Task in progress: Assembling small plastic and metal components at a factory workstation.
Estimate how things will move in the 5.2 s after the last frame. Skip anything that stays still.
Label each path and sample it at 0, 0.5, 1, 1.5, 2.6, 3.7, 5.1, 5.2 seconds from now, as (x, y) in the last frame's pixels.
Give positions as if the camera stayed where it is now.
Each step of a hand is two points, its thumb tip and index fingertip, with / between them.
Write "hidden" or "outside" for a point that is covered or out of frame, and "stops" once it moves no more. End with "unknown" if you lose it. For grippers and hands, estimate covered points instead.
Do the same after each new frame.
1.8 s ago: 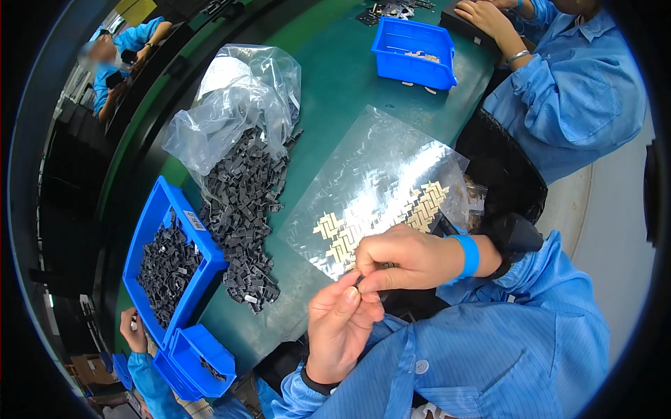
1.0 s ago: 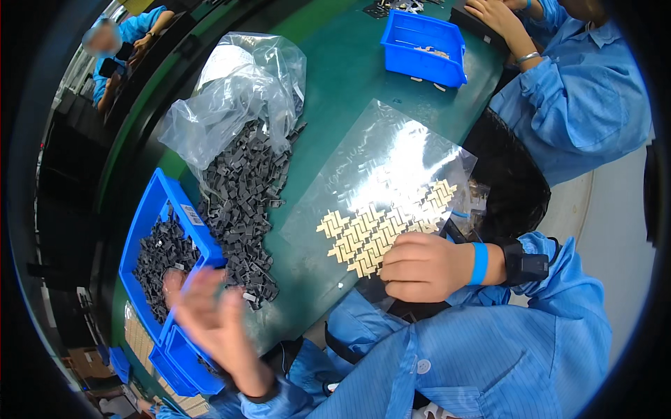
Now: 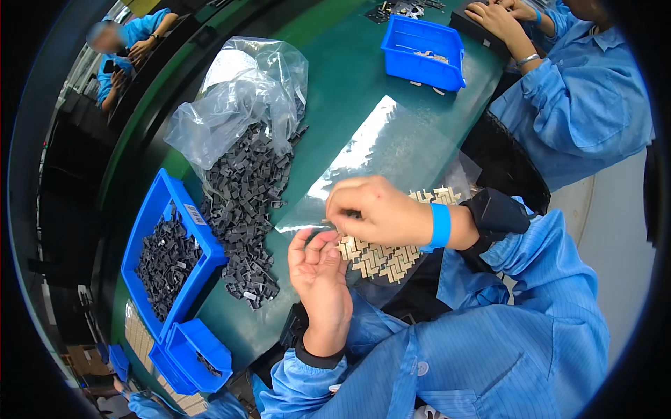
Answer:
thin adhesive metal strip: (329, 222) (337, 254) (356, 278) (355, 274) (367, 278) (345, 292) (364, 250) (365, 249)
left hand: (336, 249)/(309, 229) (344, 272)/(349, 253) (363, 289)/(367, 278) (357, 284)/(359, 274) (359, 283)/(364, 272) (338, 299)/(330, 291) (270, 259)/(265, 256) (262, 261)/(257, 259)
right hand: (338, 225)/(340, 222) (362, 266)/(360, 258) (370, 283)/(365, 271) (367, 278)/(372, 270) (383, 282)/(380, 272) (511, 191)/(512, 189) (380, 255)/(381, 253) (382, 254)/(382, 252)

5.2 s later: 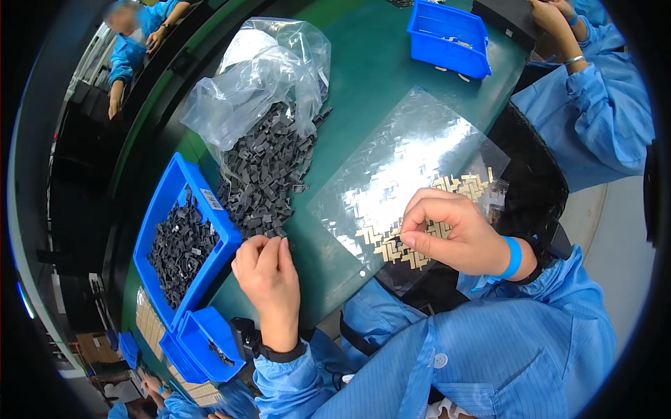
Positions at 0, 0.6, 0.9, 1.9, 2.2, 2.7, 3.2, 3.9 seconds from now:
small black plastic part: hidden (363, 284) (369, 270) (367, 268) (373, 266) (373, 269) stops
thin adhesive metal strip: (392, 237) (361, 261) (373, 267) (373, 252) (370, 253) (372, 258) (372, 258) (374, 263)
left hand: (281, 247)/(277, 245) (348, 302)/(360, 293) (363, 286)/(370, 264) (364, 285)/(356, 256) (367, 280)/(359, 254) (371, 285)/(363, 260) stops
right hand: (409, 243)/(410, 240) (389, 287)/(374, 257) (393, 276)/(383, 254) (392, 271)/(389, 265) (390, 272)/(387, 267) (389, 269)/(387, 266) (387, 272)/(386, 268) (385, 276)/(387, 273)

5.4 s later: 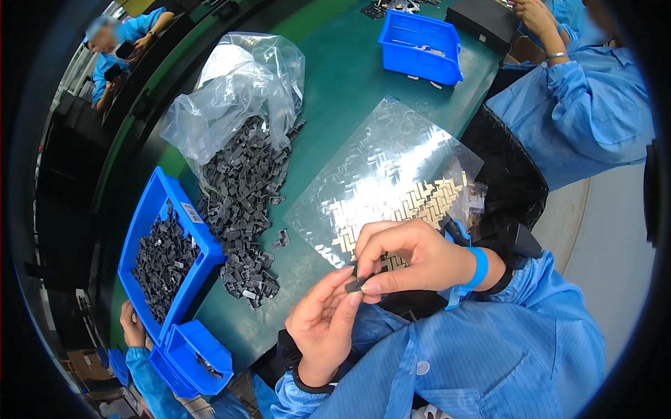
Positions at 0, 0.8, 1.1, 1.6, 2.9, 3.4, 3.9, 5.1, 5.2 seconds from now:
small black plastic part: (355, 285) (358, 283) (364, 276) (322, 307) hidden hidden hidden hidden hidden
thin adhesive metal strip: hidden hidden hidden hidden (335, 238) (348, 218) (348, 271) (363, 273) (363, 273)
left hand: (357, 297)/(341, 266) (352, 299)/(352, 264) (348, 293)/(357, 266) (293, 308)/(293, 289) (345, 259)/(326, 244) (333, 261)/(281, 246) (340, 283)/(358, 276) (362, 283)/(369, 276) (363, 284)/(370, 277)
right hand: (371, 297)/(367, 282) (362, 284)/(366, 292) (366, 289)/(374, 270) (403, 310)/(418, 270) (349, 257)/(352, 244) (363, 230)/(367, 224) (372, 283)/(373, 274) (382, 279)/(375, 275) (381, 280)/(375, 275)

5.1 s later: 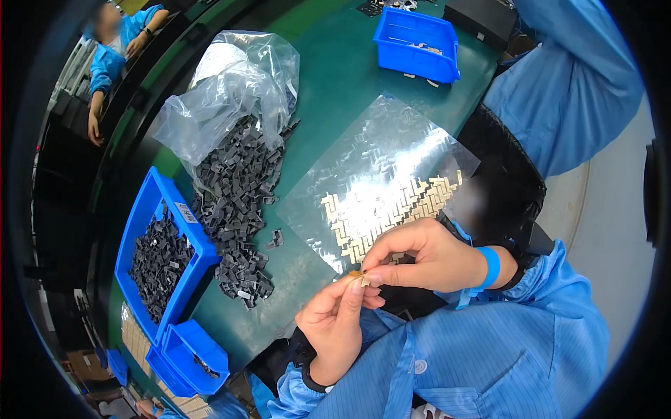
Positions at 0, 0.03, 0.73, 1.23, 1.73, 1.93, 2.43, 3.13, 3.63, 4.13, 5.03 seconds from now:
small black plastic part: hidden hidden hidden hidden hidden hidden hidden (352, 298) (358, 279) (350, 277) (348, 280)
thin adhesive metal strip: (356, 274) (356, 274) (353, 276) (326, 287) (380, 298) (375, 299) (363, 236) (331, 274) (338, 240) (347, 265) (348, 271)
left hand: (356, 285)/(363, 278) (357, 285)/(363, 278) (354, 289)/(354, 277) (318, 300)/(314, 291) (367, 315)/(384, 314) (364, 318)/(378, 315) (279, 251)/(264, 241) (338, 305)/(357, 280) (361, 299)/(344, 266) (348, 295)/(340, 270) (351, 295)/(344, 273)
right hand: (375, 281)/(369, 277) (375, 281)/(368, 277) (368, 283)/(359, 280) (518, 194)/(520, 190) (398, 294)/(390, 289) (384, 300)/(384, 293) (380, 240)/(381, 235) (368, 309)/(346, 275) (365, 290)/(348, 244) (369, 279)/(369, 279) (362, 286)/(367, 280)

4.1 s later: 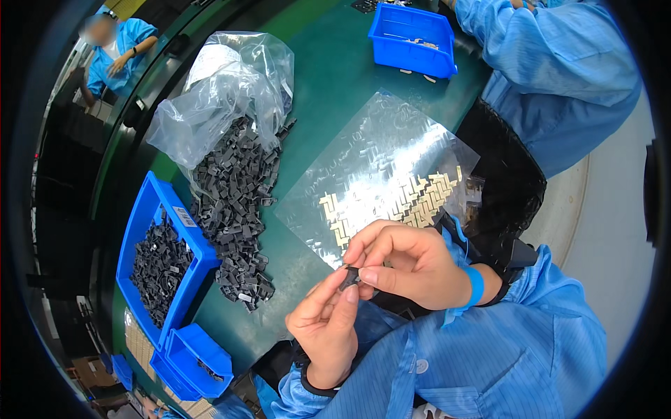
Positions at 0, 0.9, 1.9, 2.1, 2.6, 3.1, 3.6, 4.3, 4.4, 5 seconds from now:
small black plastic part: (350, 278) (348, 281) (353, 288) (353, 286) (350, 286) (378, 312) hidden hidden hidden hidden
thin adhesive metal strip: hidden hidden hidden hidden hidden hidden hidden (348, 243) (348, 242) (346, 208)
left hand: (348, 295)/(340, 271) (352, 296)/(345, 274) (354, 303)/(348, 277) (358, 298)/(346, 263) (349, 298)/(347, 274) (360, 327)/(369, 311) (131, 291)/(106, 290) (350, 262)/(344, 250) (349, 261)/(345, 250) (349, 261)/(328, 238)
right hand: (369, 280)/(369, 280) (363, 287)/(367, 281) (366, 295)/(367, 283) (364, 293)/(371, 291) (353, 288)/(365, 292) (379, 322)/(395, 286) (392, 285)/(388, 276) (357, 262)/(352, 241) (355, 261)/(351, 240) (361, 211)/(353, 203)

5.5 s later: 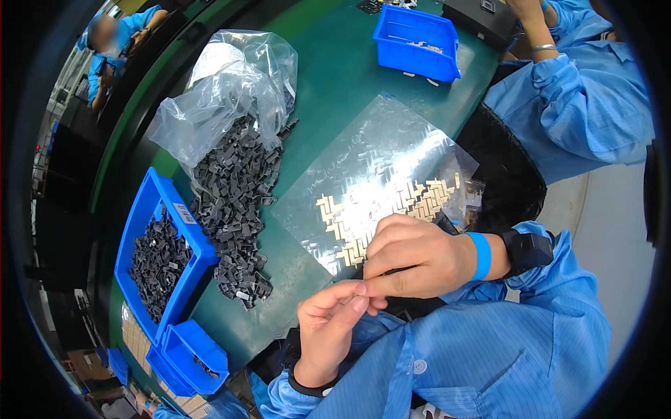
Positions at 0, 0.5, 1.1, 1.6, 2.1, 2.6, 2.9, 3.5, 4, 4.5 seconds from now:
thin adhesive metal strip: (364, 282) (358, 280) (375, 263) (367, 264) (345, 282) (352, 284) (346, 282) (355, 281) (345, 303) (376, 299)
left hand: (360, 301)/(369, 282) (363, 294)/(365, 283) (372, 277)/(382, 264) (366, 282)/(366, 271) (343, 295)/(342, 285) (334, 293)/(351, 285) (339, 293)/(343, 280) (343, 294)/(352, 281) (341, 316)/(336, 316) (373, 324)/(382, 315)
right hand: (381, 297)/(370, 291) (374, 291)/(371, 284) (388, 268)/(383, 266) (379, 272)/(382, 269) (358, 292)/(347, 284) (369, 285)/(359, 277) (363, 291)/(355, 281) (371, 288)/(364, 279) (496, 175)/(500, 172) (389, 299)/(389, 295)

